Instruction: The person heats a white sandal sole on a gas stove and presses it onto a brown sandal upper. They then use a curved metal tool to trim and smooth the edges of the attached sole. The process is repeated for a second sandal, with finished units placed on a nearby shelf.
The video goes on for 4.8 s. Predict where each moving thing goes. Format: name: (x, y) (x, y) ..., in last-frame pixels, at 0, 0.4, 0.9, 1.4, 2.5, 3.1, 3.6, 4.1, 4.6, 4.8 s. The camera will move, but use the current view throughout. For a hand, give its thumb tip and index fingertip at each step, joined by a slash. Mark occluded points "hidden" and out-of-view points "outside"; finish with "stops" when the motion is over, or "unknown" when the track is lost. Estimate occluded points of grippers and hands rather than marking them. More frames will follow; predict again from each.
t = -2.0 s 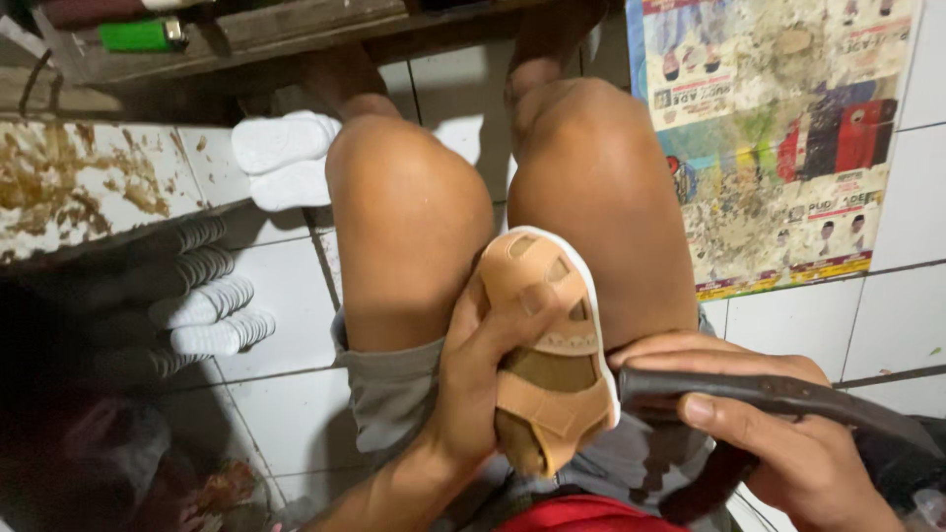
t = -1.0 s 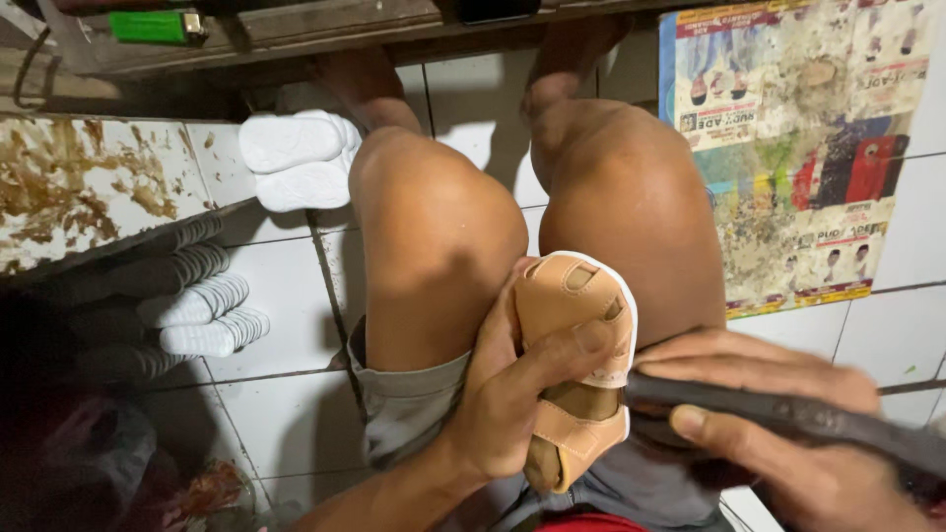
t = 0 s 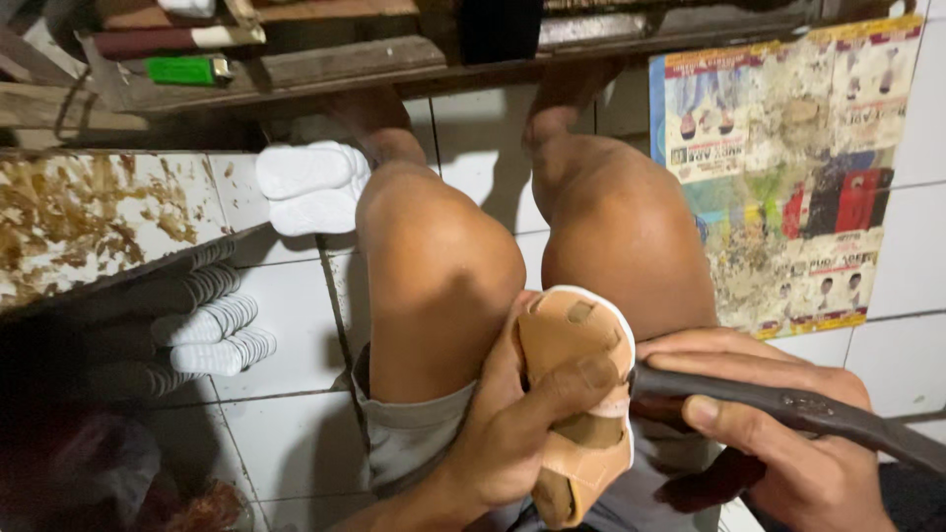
tan sandal with white sole: (579, 399) (581, 400) (591, 398) (615, 391) (625, 401) (558, 381) (542, 341) (543, 345) (538, 326) (542, 316)
curved metal cobbler's hammer: (783, 411) (794, 390) (820, 382) (829, 390) (829, 333) (749, 419) (760, 436) (774, 437) (764, 451) (773, 430)
left hand: (598, 367)/(584, 328) (607, 385)/(587, 340) (634, 418)/(596, 363) (659, 430)/(610, 360) (644, 435)/(605, 363) (603, 450)/(484, 248) (563, 319)/(470, 244) (594, 352)/(473, 263) (570, 297)/(464, 230) (569, 290)/(513, 219)
right hand: (695, 405)/(658, 361) (709, 397)/(668, 359) (718, 397)/(668, 357) (751, 410)/(687, 365) (713, 399)/(678, 386) (749, 411)/(676, 370) (726, 412)/(674, 354) (688, 417)/(661, 374) (685, 407)/(661, 360) (714, 406)/(667, 352)

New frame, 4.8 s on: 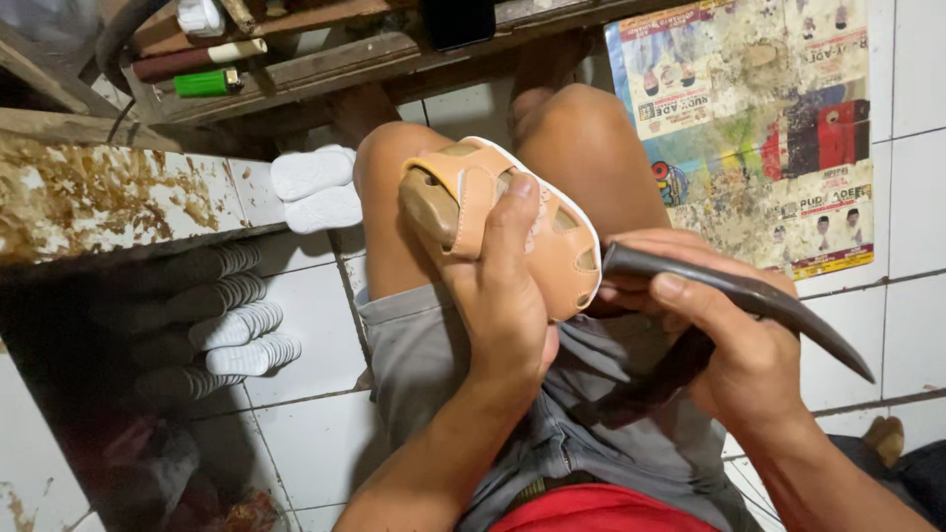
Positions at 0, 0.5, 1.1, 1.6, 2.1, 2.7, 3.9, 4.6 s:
tan sandal with white sole: (503, 229) (497, 229) (511, 236) (524, 224) (519, 290) (522, 276) (524, 282) (578, 283)
curved metal cobbler's hammer: (724, 303) (710, 337) (718, 267) (721, 244) (731, 319) (697, 257) (687, 228) (757, 210)
left hand: (516, 191)/(471, 150) (515, 208)/(430, 162) (564, 257)/(449, 188) (576, 259)/(478, 157) (486, 266)/(493, 206) (518, 261)/(532, 209) (534, 292)/(537, 220) (634, 375)/(579, 196)
right hand: (666, 288)/(624, 254) (644, 326)/(621, 282) (659, 304)/(626, 280) (646, 294)/(619, 266) (673, 337)/(632, 312) (632, 309)/(606, 277) (638, 283)/(607, 258) (720, 199)/(721, 165)

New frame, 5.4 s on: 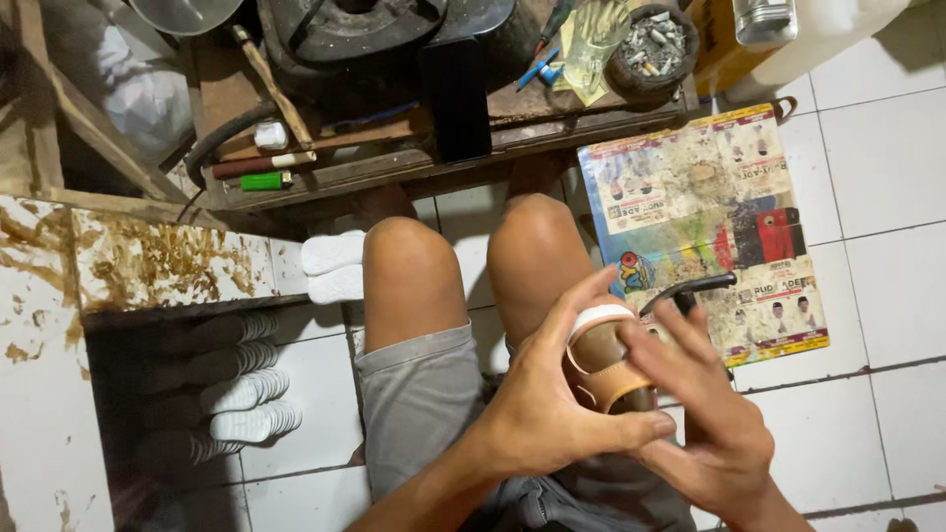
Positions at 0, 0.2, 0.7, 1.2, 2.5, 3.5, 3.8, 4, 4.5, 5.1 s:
tan sandal with white sole: (609, 359) (613, 396) (586, 427) (632, 323) (632, 341) (502, 360) (510, 377) (513, 379) (528, 395) (542, 425)
left hand: (658, 432)/(607, 276) (663, 465)/(642, 345) (627, 505)/(615, 371) (548, 275)/(599, 265) (618, 409)/(601, 311) (489, 381)/(460, 292) (507, 405)/(461, 301) (513, 422)/(466, 304) (531, 411)/(485, 343) (528, 449)/(499, 371)
right hand: (611, 422)/(634, 335) (605, 499)/(612, 296) (589, 504)/(593, 350) (596, 406)/(633, 406) (650, 361)/(620, 297) (579, 394)/(529, 336) (574, 413)/(544, 349) (581, 406)/(529, 356) (569, 485)/(552, 355) (582, 512)/(572, 378)

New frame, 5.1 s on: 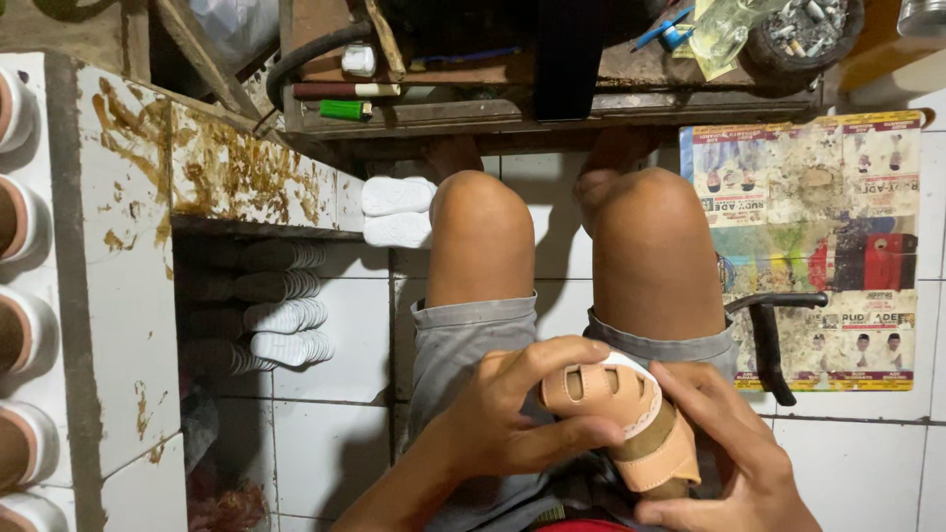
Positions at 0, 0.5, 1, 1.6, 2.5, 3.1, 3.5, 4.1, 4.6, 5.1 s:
tan sandal with white sole: (621, 417) (621, 398) (649, 379) (670, 380) (770, 232) (787, 227) (799, 205) (769, 239) (779, 262) (587, 334)
left hand: (612, 441)/(593, 354) (644, 419)/(586, 312) (687, 386)/(612, 333) (602, 314)/(677, 279) (585, 282)/(605, 233) (564, 287)/(589, 260) (581, 285)/(599, 259) (795, 239)/(813, 189) (760, 321)/(755, 249) (566, 383)/(616, 310)
right hand: (640, 510)/(653, 374) (667, 507)/(663, 362) (695, 488)/(650, 374) (744, 479)/(666, 354) (834, 263)/(794, 245) (816, 256)/(885, 218) (832, 227)/(784, 214) (788, 278)/(731, 242) (779, 286)/(788, 206) (672, 337)/(614, 266)

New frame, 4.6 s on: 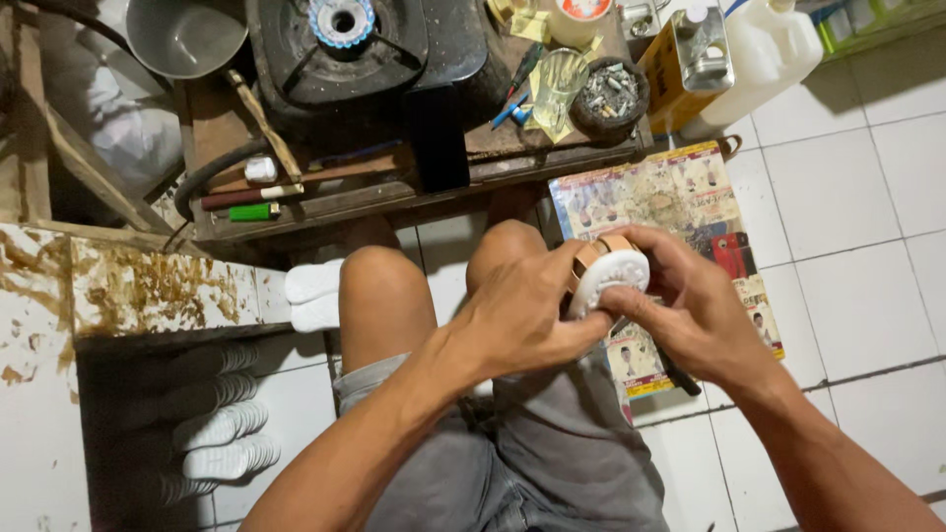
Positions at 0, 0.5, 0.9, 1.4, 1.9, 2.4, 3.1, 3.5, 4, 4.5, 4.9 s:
tan sandal with white sole: (608, 278) (476, 368) (452, 358) (239, 475) outside outside outside hidden hidden hidden hidden
tan sandal upper on a last: hidden hidden hidden outside outside outside (409, 287) (478, 139) (482, 144) (484, 150) (493, 146)
white sandal sole: hidden hidden hidden hidden hidden hidden hidden (329, 301) (330, 308) (289, 314) outside
left hand: (603, 326)/(590, 271) (459, 413)/(499, 342) (444, 407)/(407, 302) outside/(162, 448) outside outside outside (320, 316)/(304, 283) (352, 324)/(335, 325) (283, 319)/(301, 301) (324, 21)/outside
right hand: (609, 296)/(605, 235) (536, 353)/(492, 306) (516, 367)/(479, 334) (350, 390)/(316, 360) outside outside (405, 227)/(370, 254) (502, 98)/(456, 120) (509, 99)/(465, 118) (510, 96)/(450, 122) (529, 91)/(471, 107)

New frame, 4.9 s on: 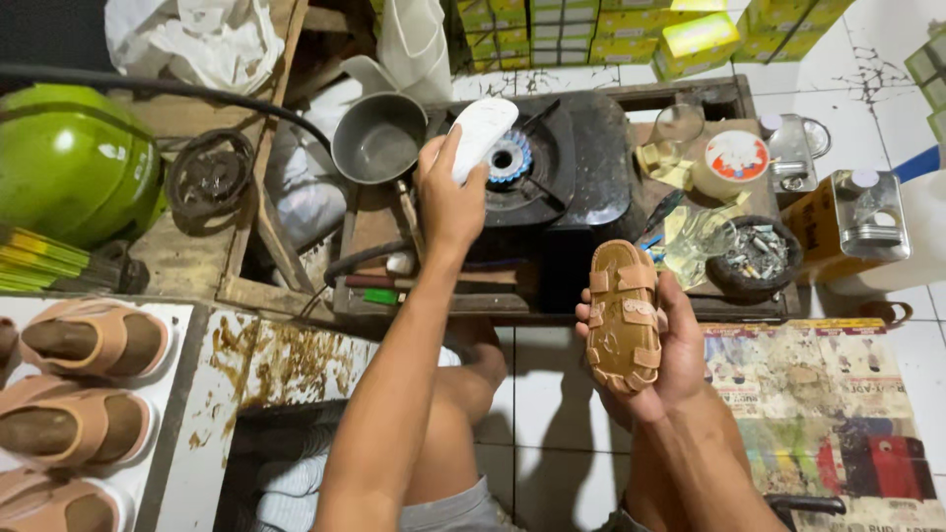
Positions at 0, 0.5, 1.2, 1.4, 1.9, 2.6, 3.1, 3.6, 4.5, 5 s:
tan sandal upper on a last: (622, 316) (625, 317) (628, 316) (633, 316) (617, 315) (526, 139) (530, 153) (511, 137) (540, 194) (641, 439)
white sandal sole: (480, 136) (482, 136) (487, 106) (498, 127) (494, 107) (502, 308) (500, 320) (486, 308) (468, 294) (515, 392)
left hand: (482, 171)/(454, 129) (491, 153)/(440, 108) (497, 145)/(466, 94) (511, 144)/(451, 80) (497, 144)/(475, 101) (482, 277)/(493, 256) (445, 294)/(499, 278) (430, 285)/(486, 261) (417, 271)/(459, 244) (448, 357)/(512, 323)
right hand: (671, 273)/(606, 273) (674, 277)/(611, 275) (677, 275)/(612, 275) (683, 278)/(618, 279) (660, 279)/(605, 276) (521, 121)/(537, 125) (512, 156)/(524, 129) (503, 147)/(524, 121) (544, 151)/(547, 154) (695, 417)/(624, 385)

